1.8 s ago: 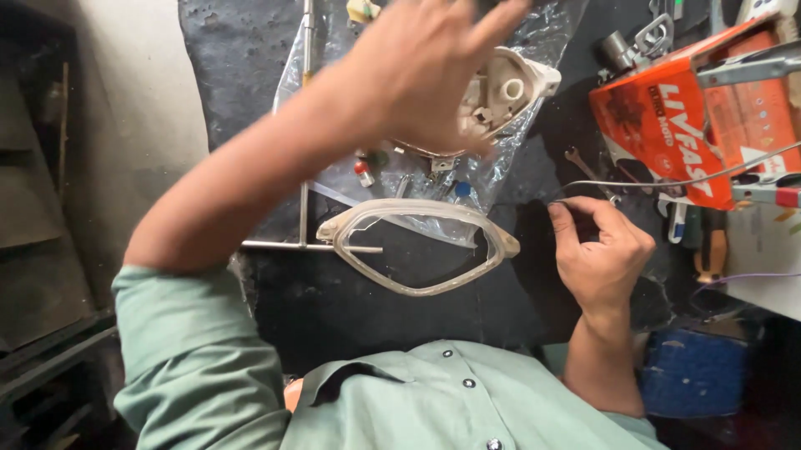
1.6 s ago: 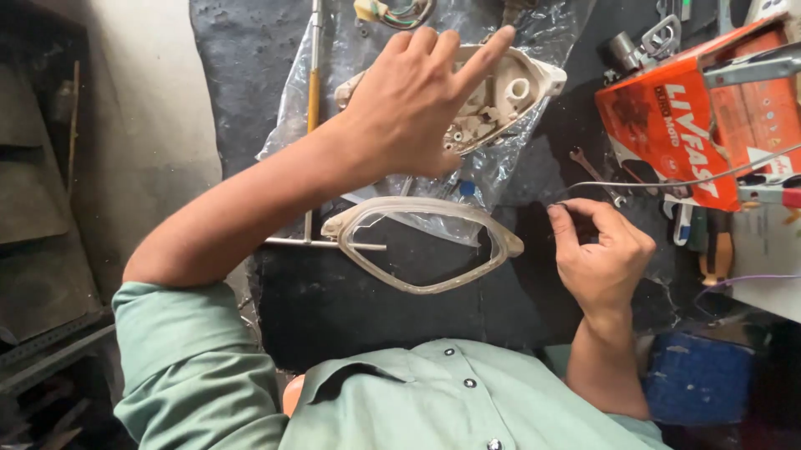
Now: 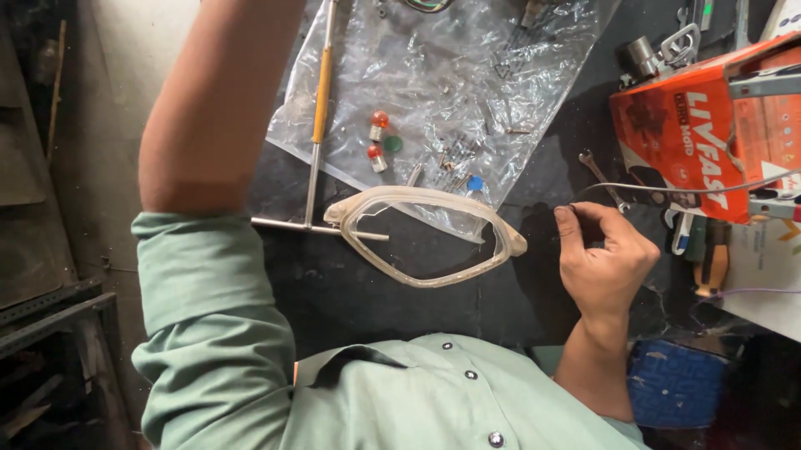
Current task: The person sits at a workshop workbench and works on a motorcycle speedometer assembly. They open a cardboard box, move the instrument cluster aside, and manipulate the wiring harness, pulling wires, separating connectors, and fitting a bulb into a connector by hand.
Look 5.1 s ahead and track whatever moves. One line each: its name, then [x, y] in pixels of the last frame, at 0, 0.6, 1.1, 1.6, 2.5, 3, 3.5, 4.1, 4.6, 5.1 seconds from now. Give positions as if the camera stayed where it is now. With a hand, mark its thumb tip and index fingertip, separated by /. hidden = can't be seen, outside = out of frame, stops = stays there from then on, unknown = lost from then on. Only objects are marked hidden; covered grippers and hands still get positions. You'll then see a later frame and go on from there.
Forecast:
clear speedometer cover with beige rim: [425, 236] [425, 236] [425, 236] [461, 194] [482, 112] stops
wiring harness with bulb sockets and cream connector: [425, 5] [425, 5] hidden hidden hidden hidden hidden [524, 134] [522, 269] [422, 241]
thin grey and black wire: [676, 190] [671, 198] [651, 173] [652, 163] [653, 144] [661, 143] [681, 165] [638, 117] [668, 141] [628, 175]
right hand: [561, 203]/[577, 208] [560, 204]/[576, 206] [567, 203]/[581, 205] [572, 207]/[587, 206] [591, 209]/[599, 212] [580, 204]/[595, 205] [555, 226]/[550, 220] [522, 247]/[537, 240] [590, 219]/[603, 204] [527, 260]/[535, 247]

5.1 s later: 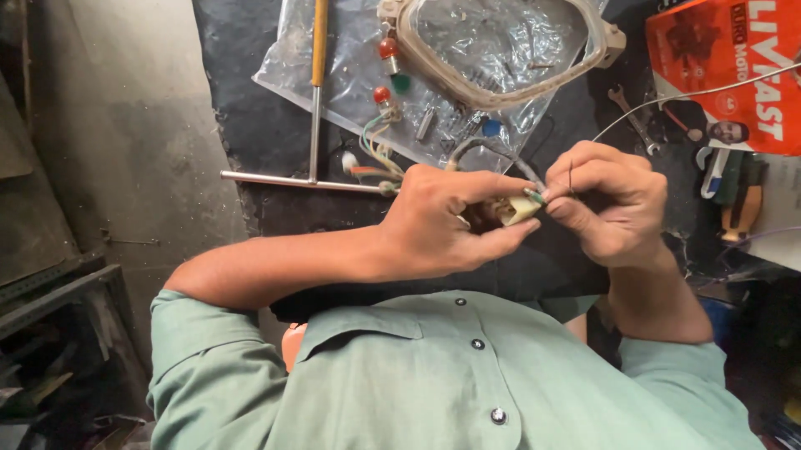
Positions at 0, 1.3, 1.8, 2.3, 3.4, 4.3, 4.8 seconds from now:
wiring harness with bulb sockets and cream connector: [432, 169] [421, 165] [403, 160] [387, 166] [396, 166] [390, 196] [388, 179]
thin grey and black wire: [663, 100] [645, 112] [627, 87] [632, 84] [613, 131] [598, 135] [572, 120]
left hand: [528, 225]/[530, 191] [517, 209]/[513, 191] [508, 254]/[516, 227] [506, 243]/[493, 230] [500, 253]/[506, 235] [409, 229]/[410, 154] [443, 242]/[431, 209]
right hand: [542, 206]/[551, 192] [576, 206]/[557, 199] [561, 171]/[562, 156] [567, 196]/[577, 175] [532, 250]/[547, 234] [580, 212]/[587, 200] [492, 222]/[497, 216]

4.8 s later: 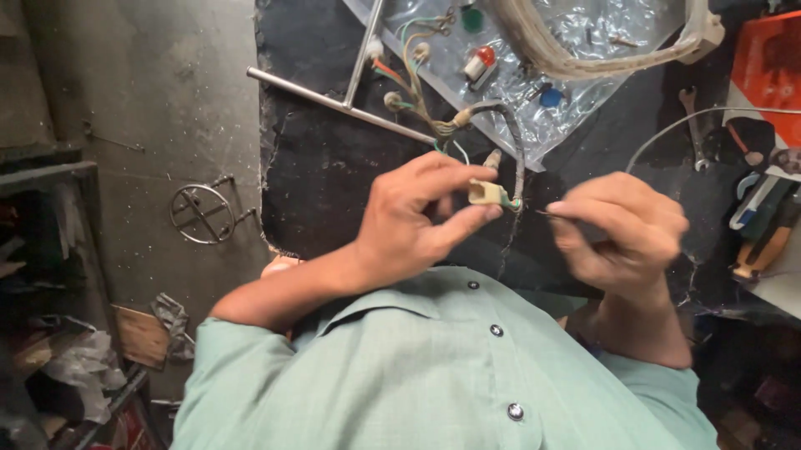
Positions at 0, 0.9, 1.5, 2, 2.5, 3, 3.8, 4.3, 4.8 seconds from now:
wiring harness with bulb sockets and cream connector: [451, 125] [436, 117] [431, 114] [430, 120] [452, 130] [443, 130] [449, 133] [453, 137] [456, 142]
thin grey and black wire: [698, 114] [672, 109] [668, 102] [672, 121] [650, 142] [636, 155] [667, 122] [613, 118] [618, 111]
left hand: [493, 214]/[490, 173] [503, 224]/[522, 198] [505, 222]/[527, 189] [509, 229]/[522, 187] [485, 185]/[489, 149] [468, 161]/[483, 146] [494, 209]/[493, 163] [488, 210]/[487, 175] [492, 224]/[480, 209]
right hand: [551, 206]/[561, 200] [552, 213]/[581, 210] [566, 206]/[563, 203] [543, 205]/[558, 195] [510, 225]/[518, 219] [492, 246]/[493, 245] [563, 153]/[563, 144] [507, 153]/[513, 139] [469, 156]/[473, 115]

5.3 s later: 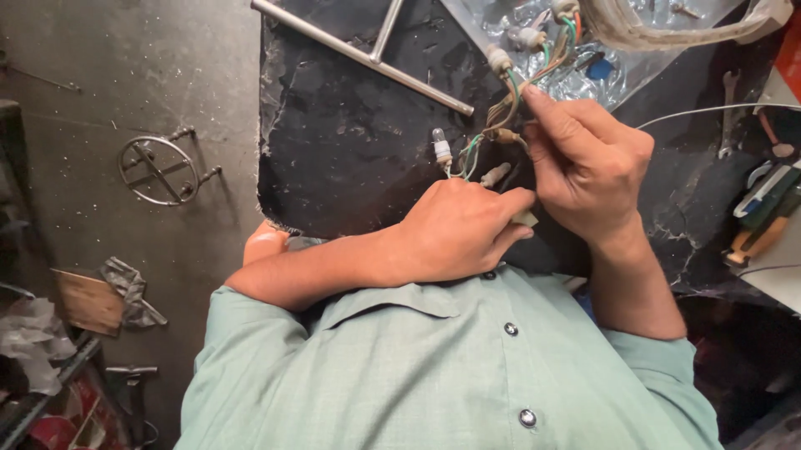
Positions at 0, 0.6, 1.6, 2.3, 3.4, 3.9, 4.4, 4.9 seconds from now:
wiring harness with bulb sockets and cream connector: [498, 130] [536, 132] [578, 99] [603, 80] [577, 92] [564, 99] [563, 95] [572, 96]
thin grey and black wire: [707, 110] outside outside outside outside [788, 143] stops
left hand: [526, 235]/[513, 216] [536, 253]/[565, 204] [480, 124]/[505, 63] [551, 86]/[568, 7] [499, 23]/outside [455, 54]/outside [450, 71]/[534, 7] [447, 71]/[544, 12]
right hand: [531, 122]/[531, 93] [701, 142]/[689, 120] [658, 140]/[643, 129] [663, 151]/[644, 143] [665, 162]/[648, 163] [646, 159]/[637, 161] [638, 159]/[633, 147] [644, 148]/[639, 142]

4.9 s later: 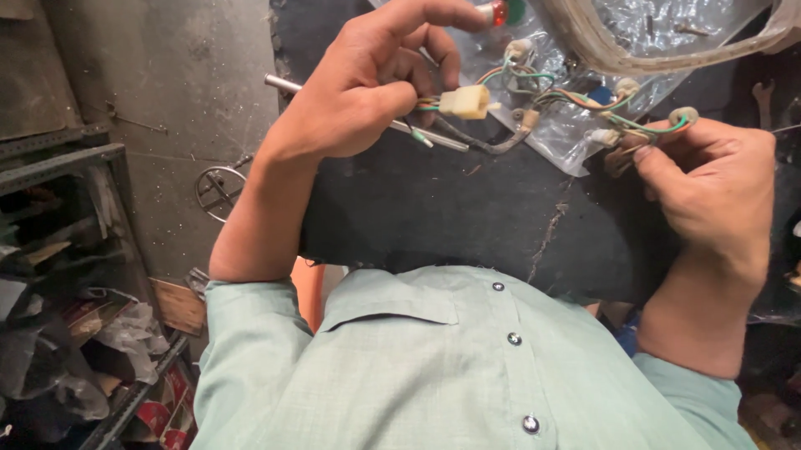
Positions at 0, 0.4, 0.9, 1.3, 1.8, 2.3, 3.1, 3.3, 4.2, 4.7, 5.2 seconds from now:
wiring harness with bulb sockets and cream connector: [536, 103] [544, 106] [549, 100] [546, 97] [534, 90] [564, 74] [590, 64] [585, 63] [608, 88] [607, 78] [600, 82]
thin grey and black wire: [786, 129] hidden hidden hidden hidden hidden [787, 77] stops
left hand: [396, 95]/[470, 32] [408, 113]/outside [421, 128]/[479, 27] [414, 128]/[483, 33] [410, 104]/[469, 30] [440, 73]/[456, 38] [502, 53]/[500, 35] [490, 53]/[498, 36] [565, 208]/[570, 184] [596, 197]/[621, 183] [611, 192]/[604, 172]
right hand: [637, 147]/[632, 141] [640, 137]/[639, 138] [637, 133]/[636, 129] [635, 131]/[636, 125] [625, 127]/[627, 127] [637, 165]/[655, 146] [749, 308]/[751, 288] [754, 302]/[773, 292] [635, 178]/[664, 179] [630, 207]/[694, 205] [630, 185]/[671, 176]

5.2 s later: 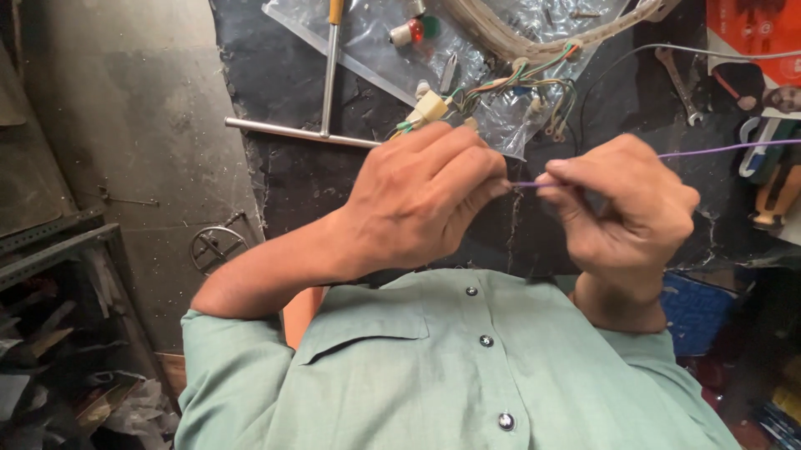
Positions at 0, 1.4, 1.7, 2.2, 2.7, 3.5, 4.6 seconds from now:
wiring harness with bulb sockets and cream connector: [469, 98] [472, 117] [461, 120] [479, 128] [472, 133] [458, 135] [454, 140]
purple wire: [726, 148] [742, 149] [712, 150] [692, 160] [681, 159] [662, 157] [659, 161]
left hand: [508, 189]/[494, 174] [407, 172]/[385, 122] [419, 171]/[413, 149] [479, 223]/[483, 205] [485, 234]/[488, 218] [482, 224]/[481, 209] [484, 230]/[480, 216]
right hand: [535, 178]/[560, 163] [549, 161]/[561, 154] [539, 180]/[543, 162] [541, 218]/[537, 210] [528, 235]/[526, 226] [527, 213]/[515, 206] [511, 219]/[513, 211]

